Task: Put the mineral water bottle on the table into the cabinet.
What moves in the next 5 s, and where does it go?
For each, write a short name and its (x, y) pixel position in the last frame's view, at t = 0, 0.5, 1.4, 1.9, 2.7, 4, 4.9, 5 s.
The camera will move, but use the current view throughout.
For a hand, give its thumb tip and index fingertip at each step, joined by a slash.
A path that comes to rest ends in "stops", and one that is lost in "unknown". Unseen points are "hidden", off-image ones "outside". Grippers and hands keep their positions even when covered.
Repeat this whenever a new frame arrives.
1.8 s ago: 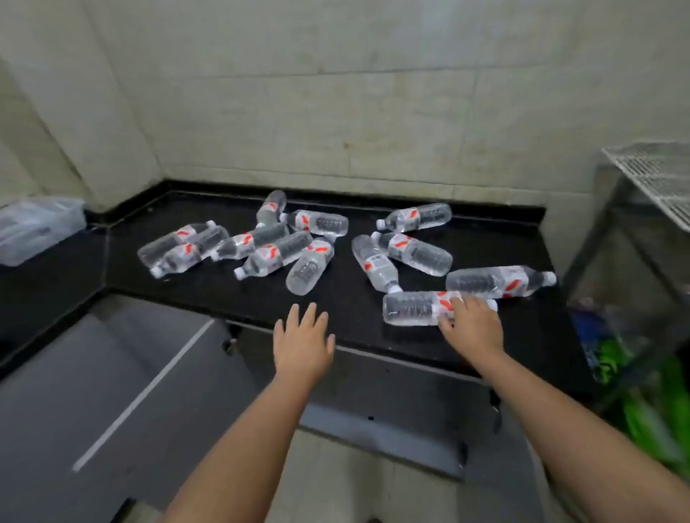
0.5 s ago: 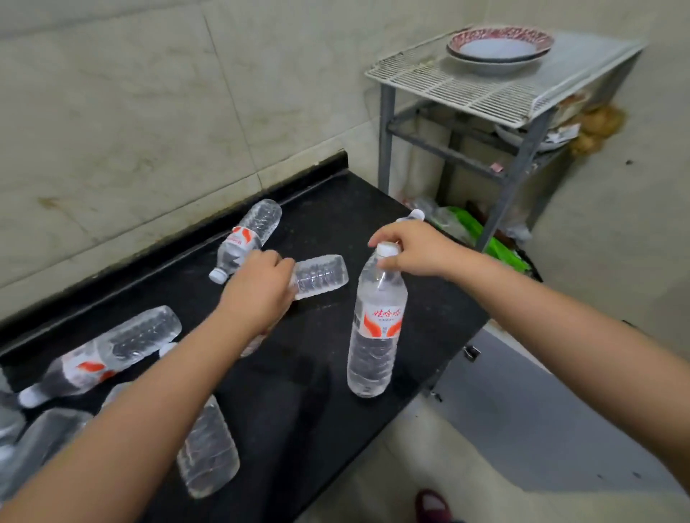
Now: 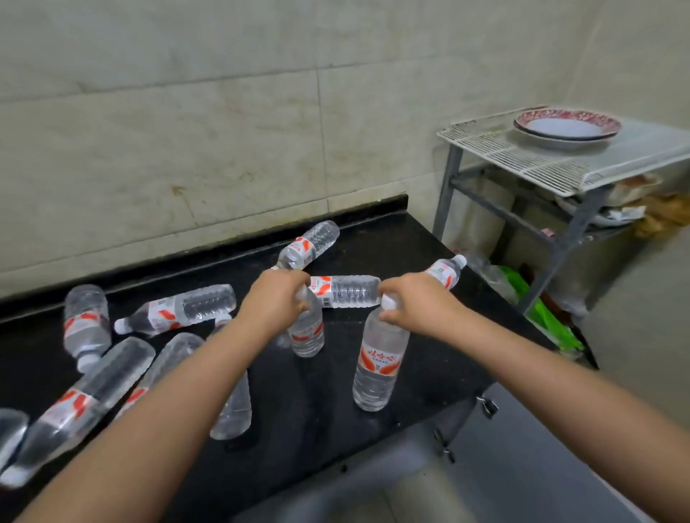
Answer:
clear water bottle with red-white label: (381, 356) outside outside outside (242, 495) hidden hidden hidden
clear water bottle with red-white label: (305, 320) outside outside outside (224, 512) hidden hidden hidden
clear water bottle with red-white label: (440, 276) (440, 276) (440, 276) (440, 276) (440, 276) (440, 276) (440, 276) (425, 285)
left hand: (301, 298)/(303, 281) outside outside outside/(236, 517) (214, 495)/(211, 478) outside/(279, 479) (358, 278)/(344, 269) (355, 274)/(344, 272)
right hand: (375, 311)/(375, 293) (405, 515)/(381, 476) outside/(299, 514) (279, 516)/(268, 503) (234, 484)/(225, 474) (377, 490)/(373, 451) (441, 261)/(449, 256) (434, 260)/(441, 259)

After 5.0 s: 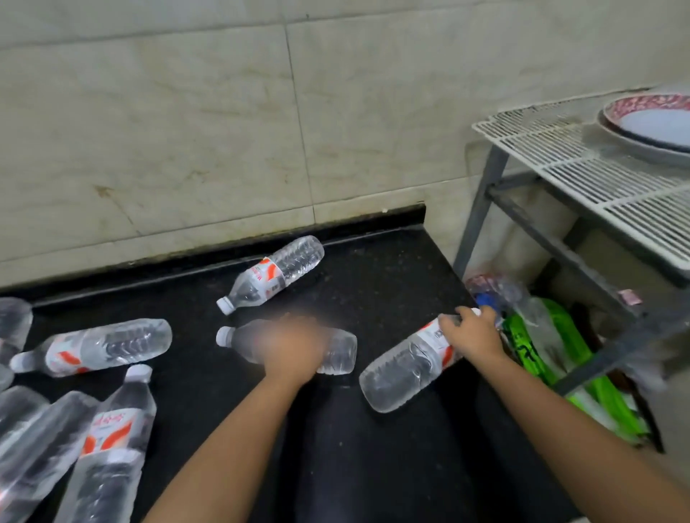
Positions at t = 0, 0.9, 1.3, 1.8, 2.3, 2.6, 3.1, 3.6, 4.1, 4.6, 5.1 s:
clear water bottle with red-white label: (291, 346) (279, 458) (272, 475) outside outside outside outside outside outside outside outside
clear water bottle with red-white label: (417, 361) (382, 423) (384, 440) hidden outside outside outside outside outside outside outside
left hand: (322, 327)/(313, 316) (301, 359)/(281, 354) (275, 361)/(260, 351) outside outside outside outside outside outside outside outside/(208, 503)
right hand: (442, 317)/(454, 312) (410, 343)/(409, 353) (389, 348)/(389, 336) outside outside outside outside outside outside outside outside/(239, 516)

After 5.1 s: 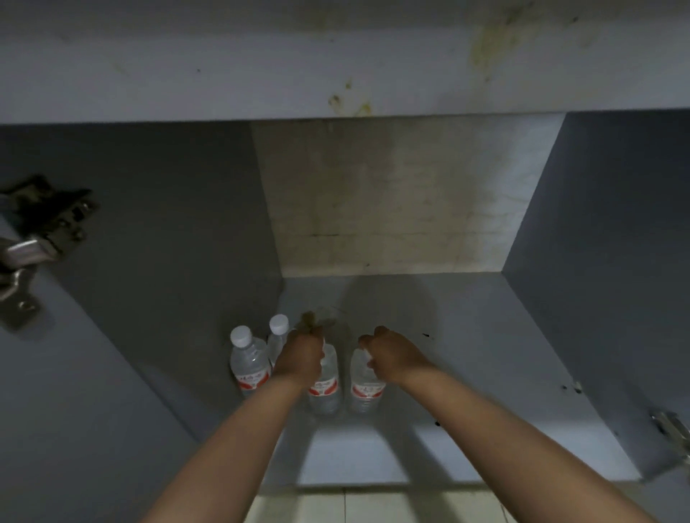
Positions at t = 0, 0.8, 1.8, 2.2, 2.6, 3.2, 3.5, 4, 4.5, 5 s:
clear water bottle with red-white label: (323, 378) (324, 367) (329, 350) stops
clear water bottle with red-white label: (367, 378) (356, 362) (375, 336) stops
clear water bottle with red-white label: outside outside outside outside outside outside (354, 14) (364, 32) outside hidden
left hand: (317, 348)/(320, 321) (319, 330)/(322, 306) (371, 422)/(349, 363) unknown
right hand: (368, 360)/(362, 346) (354, 330)/(345, 311) (468, 382)/(440, 315) unknown

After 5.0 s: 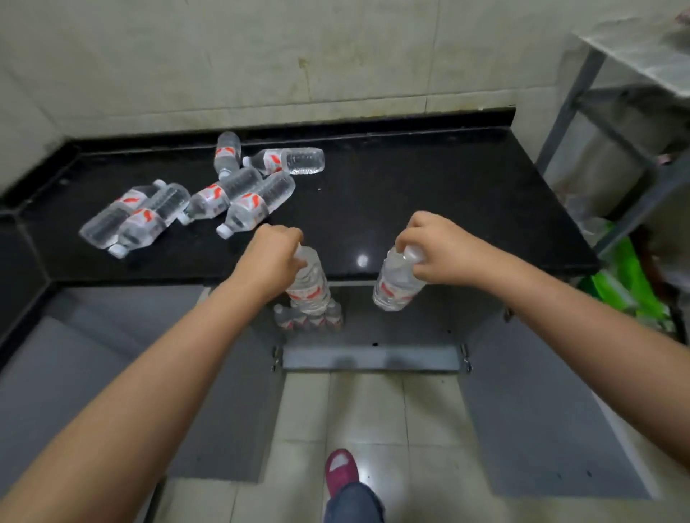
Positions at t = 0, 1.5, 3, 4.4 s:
clear water bottle with red-white label: (307, 283) (349, 325) (350, 323) (347, 316)
clear water bottle with red-white label: (399, 278) (370, 324) (364, 320) (363, 318)
left hand: (301, 258)/(294, 244) (353, 313)/(351, 306) (344, 311)/(347, 294) (305, 342)/(301, 328)
right hand: (414, 261)/(396, 250) (374, 314)/(365, 308) (362, 309)/(358, 298) (326, 338)/(327, 318)

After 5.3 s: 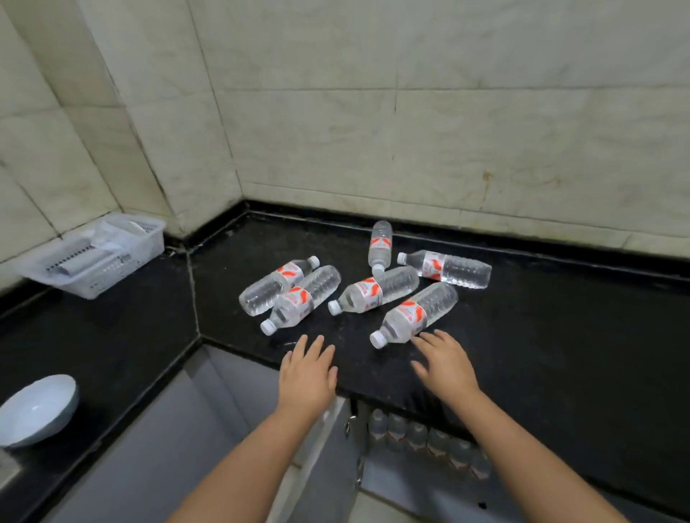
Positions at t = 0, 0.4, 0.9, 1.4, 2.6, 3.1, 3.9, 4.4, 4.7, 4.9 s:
clear water bottle with red-white label: (374, 291) (374, 291) (378, 296) (394, 385) outside (507, 497) (504, 481) (504, 480) (505, 482) (506, 477)
clear water bottle with red-white label: (415, 314) (416, 306) (419, 309) (450, 377) outside outside (532, 495) (531, 493) (529, 495) (530, 488)
left hand: (335, 360)/(331, 337) (335, 321)/(331, 301) (348, 327)/(342, 315) (384, 414)/(393, 391) outside (509, 484)/(512, 468) (506, 466)/(508, 451) (506, 465)/(507, 449) (506, 468)/(512, 449) (506, 471)/(511, 447)
right hand: (409, 359)/(408, 331) (388, 365)/(382, 348) (393, 354)/(393, 350) (474, 439)/(469, 425) outside (550, 509)/(545, 491) (532, 472)/(529, 462) (528, 471)/(526, 464) (526, 474)/(522, 453) (524, 478)/(526, 453)

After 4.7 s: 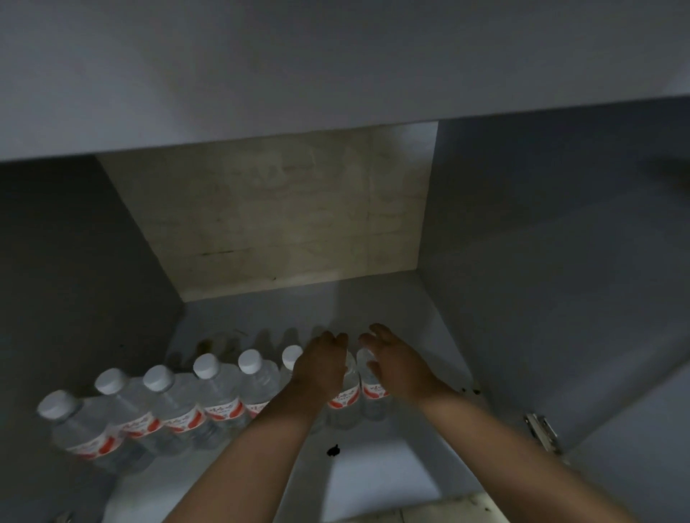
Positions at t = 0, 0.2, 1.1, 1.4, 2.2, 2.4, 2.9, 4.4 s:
clear water bottle with red-white label: (344, 389) (341, 375) stops
clear water bottle with red-white label: (373, 384) (375, 364) stops

